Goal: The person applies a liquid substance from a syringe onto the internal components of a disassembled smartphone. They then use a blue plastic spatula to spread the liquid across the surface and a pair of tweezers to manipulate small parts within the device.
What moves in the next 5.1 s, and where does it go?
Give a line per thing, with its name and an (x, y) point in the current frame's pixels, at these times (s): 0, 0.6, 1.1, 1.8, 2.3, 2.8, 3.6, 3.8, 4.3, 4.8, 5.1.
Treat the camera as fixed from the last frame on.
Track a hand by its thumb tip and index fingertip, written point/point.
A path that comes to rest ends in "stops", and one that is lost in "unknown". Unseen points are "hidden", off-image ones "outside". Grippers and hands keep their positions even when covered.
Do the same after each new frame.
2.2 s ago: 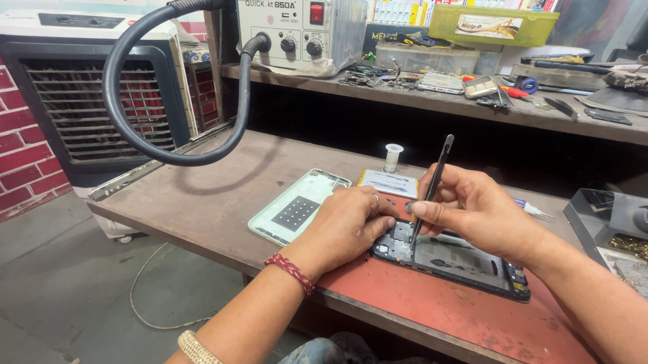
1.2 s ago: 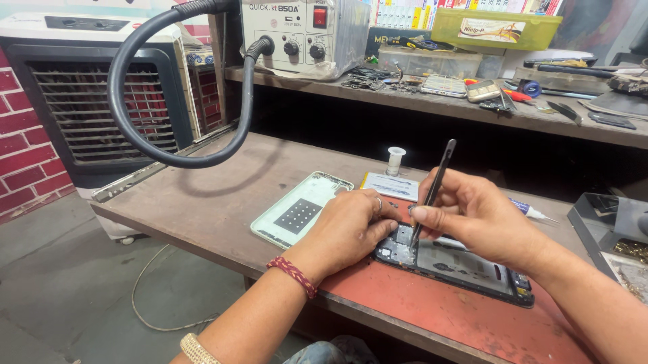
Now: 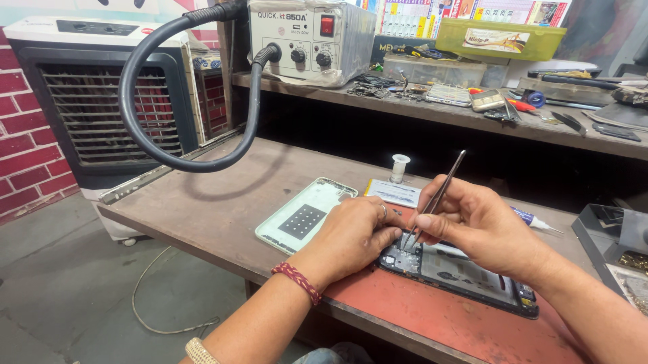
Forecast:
black metal tweezers: (434, 200) (437, 201) (438, 202) (448, 197) (441, 204) (438, 205) (439, 205) (434, 208) stops

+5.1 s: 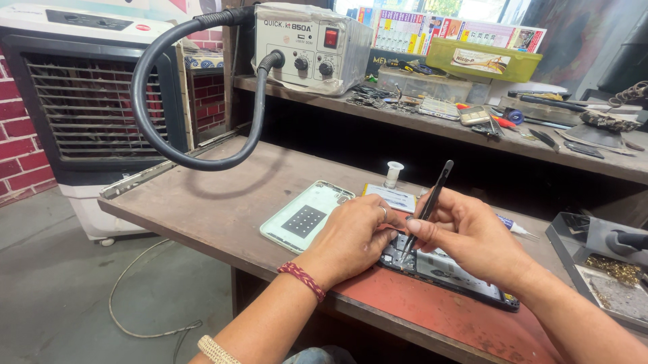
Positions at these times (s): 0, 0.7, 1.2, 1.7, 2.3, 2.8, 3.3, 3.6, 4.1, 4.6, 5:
black metal tweezers: (425, 210) (431, 206) (429, 208) (482, 218) (596, 262) (612, 261) (608, 259) (618, 251) (611, 254) (600, 253) (514, 201)
left hand: (393, 234)/(401, 228) (394, 236)/(401, 229) (395, 237)/(402, 231) (397, 232)/(406, 223) (523, 292)/(543, 291) (538, 307)/(578, 316) (536, 307)/(555, 307) (562, 308)/(554, 299) (540, 320)/(531, 305) (474, 253)/(491, 243) (405, 236)/(408, 230)
right hand: (411, 224)/(405, 213) (414, 222)/(415, 217) (413, 224)/(411, 215) (466, 234)/(467, 230) (577, 278)/(574, 275) (595, 269)/(587, 269) (599, 267)/(586, 263) (606, 262)/(592, 254) (596, 268)/(588, 261) (581, 268)/(573, 263) (486, 222)/(483, 219)

